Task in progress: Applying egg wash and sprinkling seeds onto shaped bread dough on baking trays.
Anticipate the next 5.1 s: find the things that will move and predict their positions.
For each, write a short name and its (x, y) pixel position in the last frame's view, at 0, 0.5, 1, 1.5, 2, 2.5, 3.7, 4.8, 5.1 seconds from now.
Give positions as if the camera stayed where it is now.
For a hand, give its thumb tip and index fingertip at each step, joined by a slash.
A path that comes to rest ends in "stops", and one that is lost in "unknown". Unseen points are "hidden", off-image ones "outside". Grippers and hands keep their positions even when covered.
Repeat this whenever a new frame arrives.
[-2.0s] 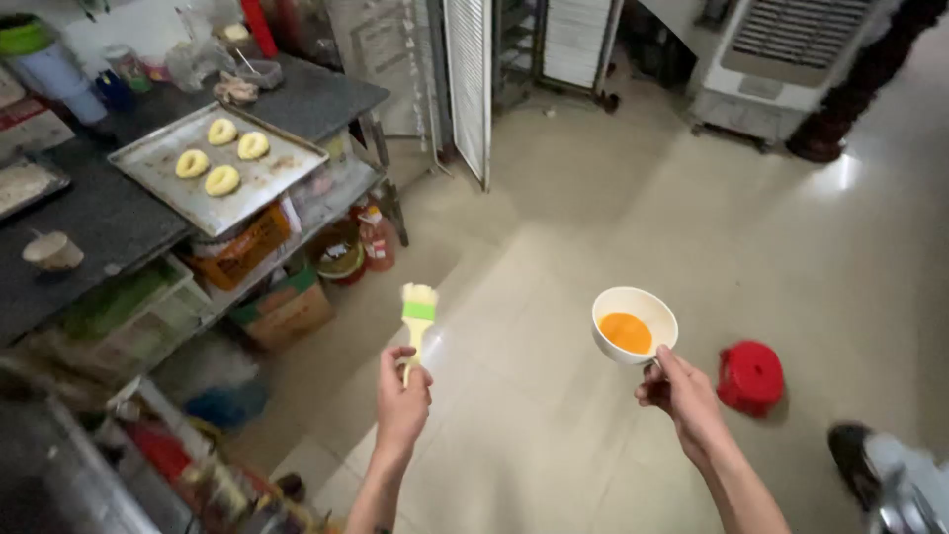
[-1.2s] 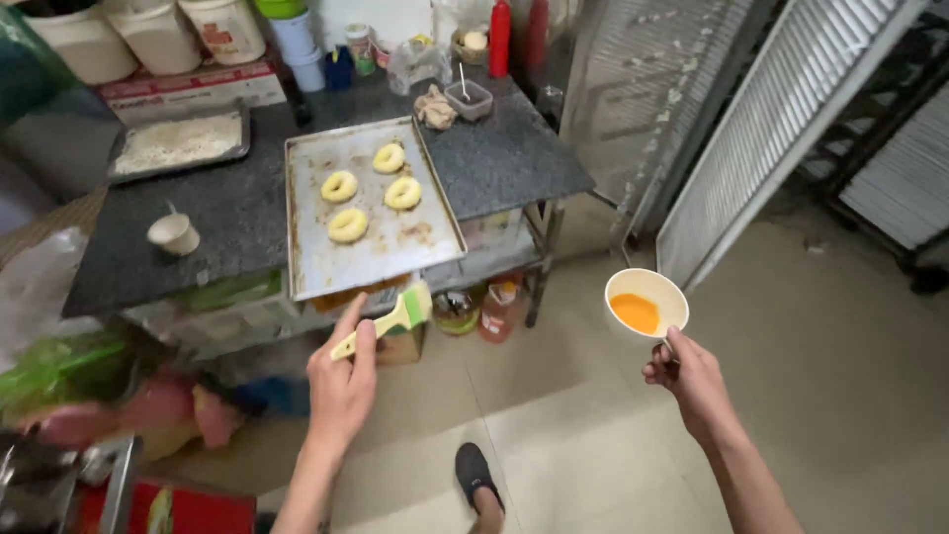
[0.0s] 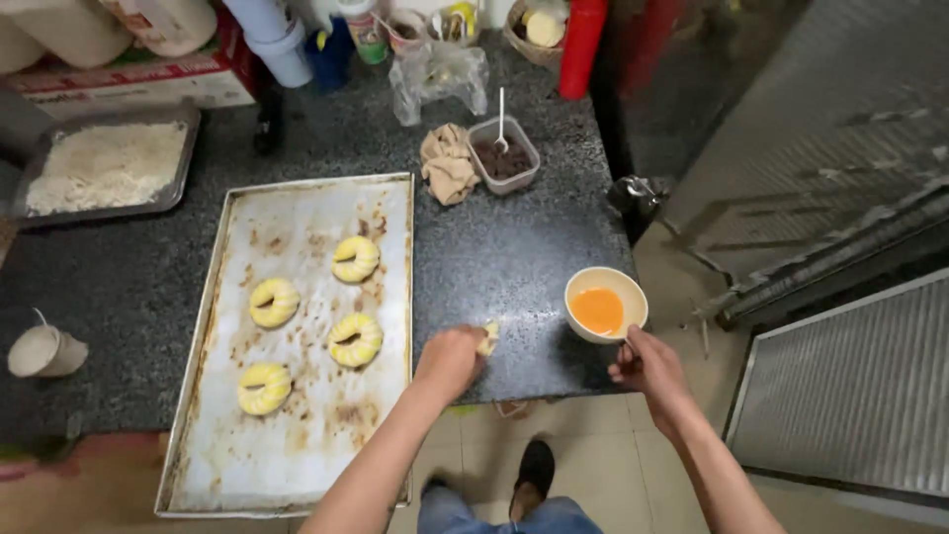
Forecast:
yellow pastry brush with green band: (488, 338) (463, 343) (472, 341) (366, 297) (371, 308) (352, 326) (195, 302) (250, 345) (292, 350)
white cup of egg wash: (605, 306) (579, 294) (563, 296) (496, 311) (424, 332) (398, 345) (373, 313) (391, 317) (390, 318)
left hand: (476, 351)/(481, 347) (465, 338)/(475, 339) (484, 355)/(484, 357) (392, 289)/(397, 280) (389, 312)/(383, 327) (363, 326)/(351, 344) (197, 293)/(206, 296) (236, 345)/(249, 335) (271, 340)/(280, 338)
right hand: (634, 325)/(627, 353) (605, 312)/(601, 341) (589, 315)/(586, 342) (522, 339)/(525, 359) (448, 361)/(465, 380) (429, 371)/(450, 388) (395, 341)/(393, 361) (417, 343)/(414, 363) (415, 344)/(413, 366)

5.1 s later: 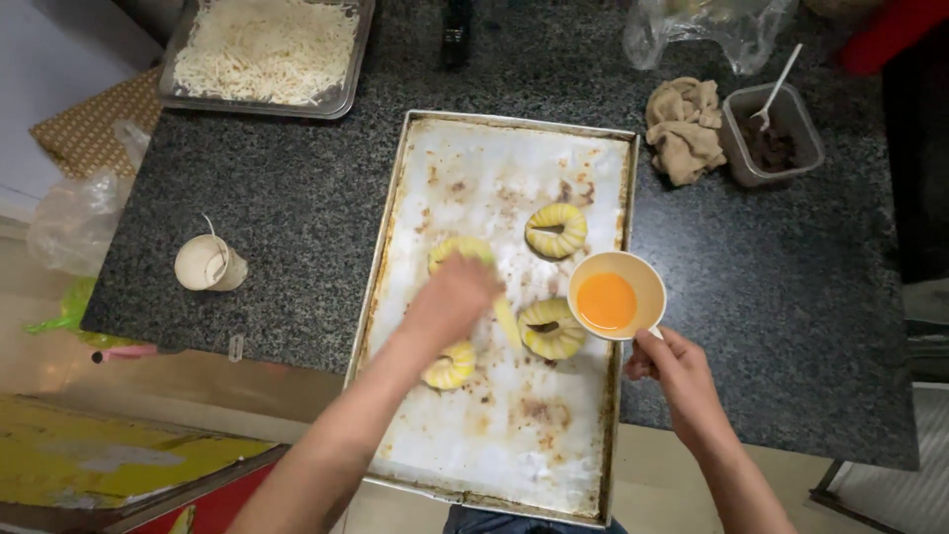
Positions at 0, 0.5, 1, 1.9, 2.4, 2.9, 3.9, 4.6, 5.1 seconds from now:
yellow pastry brush with green band: (501, 307) (487, 306) (493, 310) (506, 321) (390, 348) (374, 318) (406, 407) (471, 414) (408, 344)
white cup of egg wash: (615, 295) (619, 301) (597, 314) (530, 346) (519, 343) (561, 317) (560, 317) (589, 334) (587, 349)
left hand: (481, 291)/(489, 290) (486, 316)/(499, 297) (481, 314)/(497, 300) (523, 328)/(496, 340) (420, 330)/(422, 328) (375, 315)/(380, 318) (426, 398)/(437, 390) (473, 417)/(479, 412) (418, 335)/(420, 330)
right hand: (645, 335)/(638, 358) (648, 344)/(634, 356) (631, 353)/(621, 368) (562, 382)/(570, 404) (557, 374)/(567, 398) (593, 351)/(594, 374) (594, 353)/(592, 376) (619, 371)/(618, 397) (621, 383)/(622, 408)

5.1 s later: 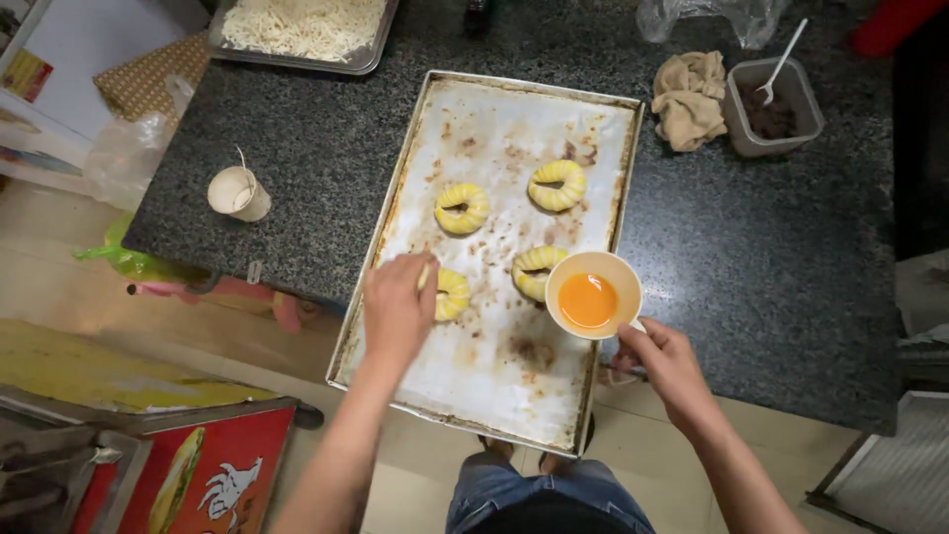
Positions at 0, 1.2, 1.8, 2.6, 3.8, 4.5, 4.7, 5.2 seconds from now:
yellow pastry brush with green band: (426, 276) (594, 270) (483, 131) (503, 173) (566, 231) (582, 263) (583, 202) (595, 224)
white cup of egg wash: (593, 295) (599, 308) (639, 274) (661, 279) (680, 292) (676, 298) (663, 295) (608, 282)
left hand: (436, 267)/(437, 264) (615, 273)/(583, 283) (497, 123)/(504, 127) (509, 169)/(512, 170) (561, 245)/(574, 240) (577, 263)/(575, 260) (612, 208)/(604, 211) (618, 237)/(596, 248)
right hand: (623, 327)/(623, 351) (627, 340)/(634, 361) (670, 316)/(658, 329) (692, 318)/(675, 335) (709, 332)/(694, 347) (703, 340)/(687, 353) (692, 339)/(679, 356) (627, 320)/(631, 341)

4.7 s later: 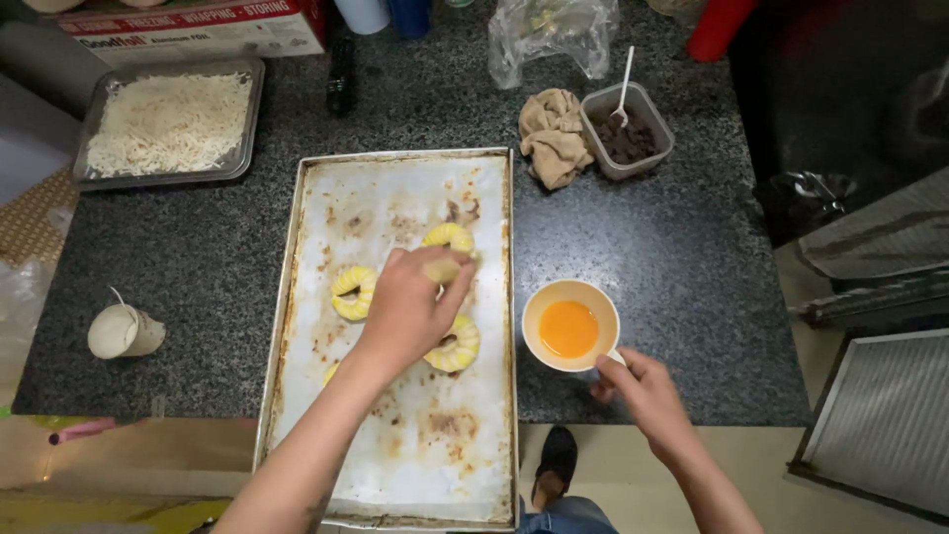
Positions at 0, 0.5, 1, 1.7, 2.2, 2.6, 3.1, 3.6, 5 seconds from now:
yellow pastry brush with green band: (442, 270) (452, 321) (428, 395) (340, 339) (385, 375) (422, 433) (408, 326) (416, 388) (824, 379)
white cup of egg wash: (569, 325) (503, 335) (486, 342) (542, 331) (544, 333) (556, 328) (573, 326) (580, 329) (748, 353)
left hand: (470, 270)/(468, 272) (473, 305)/(462, 316) (444, 341)/(445, 326) (364, 322)/(367, 326) (433, 355)/(446, 354) (476, 398)/(481, 396) (432, 336)/(444, 307) (435, 392)/(443, 367) (750, 374)/(779, 358)
right hand: (605, 364)/(599, 383) (529, 367)/(538, 388) (513, 371)/(521, 391) (596, 358)/(591, 380) (597, 360)/(596, 380) (608, 354)/(607, 379) (620, 354)/(617, 376) (624, 358)/(621, 382) (752, 377)/(742, 396)

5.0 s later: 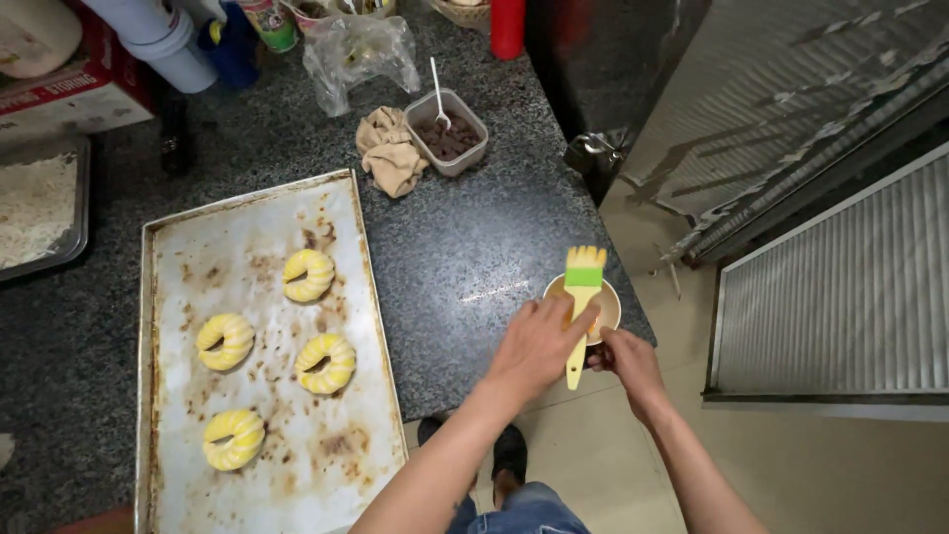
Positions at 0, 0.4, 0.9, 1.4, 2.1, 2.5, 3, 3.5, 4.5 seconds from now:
yellow pastry brush with green band: (581, 309) (577, 307) (615, 305) stops
white cup of egg wash: (586, 309) (606, 304) stops
metal baking tray with dough rings: (267, 363) (267, 363) (284, 367) (281, 351) (254, 329) stops
green bowl of dark filling: hidden hidden hidden hidden outside outside (248, 35) (307, 79) (310, 75)
left hand: (578, 326)/(597, 306) (541, 339)/(573, 306) (168, 393)/(128, 375) (126, 410)/(112, 412) outside/(77, 2) outside (219, 70)/(224, 77) (285, 101)/(292, 127) outside/(111, 5)
right hand: (606, 330)/(603, 349) (634, 312)/(654, 311) (396, 306)/(402, 318) (347, 305)/(352, 330) (406, 277)/(412, 230) (430, 277)/(426, 256) (411, 289)/(419, 241) (412, 292)/(422, 245) (393, 257)/(405, 214)

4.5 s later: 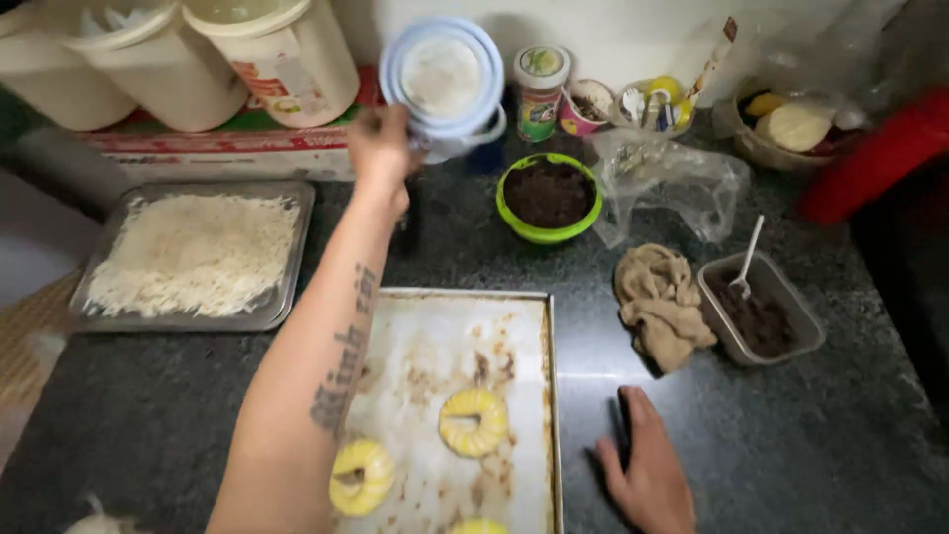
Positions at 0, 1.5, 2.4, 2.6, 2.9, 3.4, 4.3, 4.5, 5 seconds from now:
light blue seed bucket: (445, 98) (700, 486) (917, 438) (936, 474) (846, 454) (571, 499) outside outside outside
light blue bucket lid: (442, 74) outside (788, 461) (793, 446) (809, 465) (843, 507) stops
left hand: (400, 108)/(402, 117) outside (704, 431)/(687, 419) (728, 436)/(704, 423) (635, 466)/(643, 479) outside outside (365, 502)/(376, 486) (373, 455)/(385, 442)
right hand: (601, 445)/(627, 393) (754, 482)/(751, 455) outside outside outside outside outside outside outside

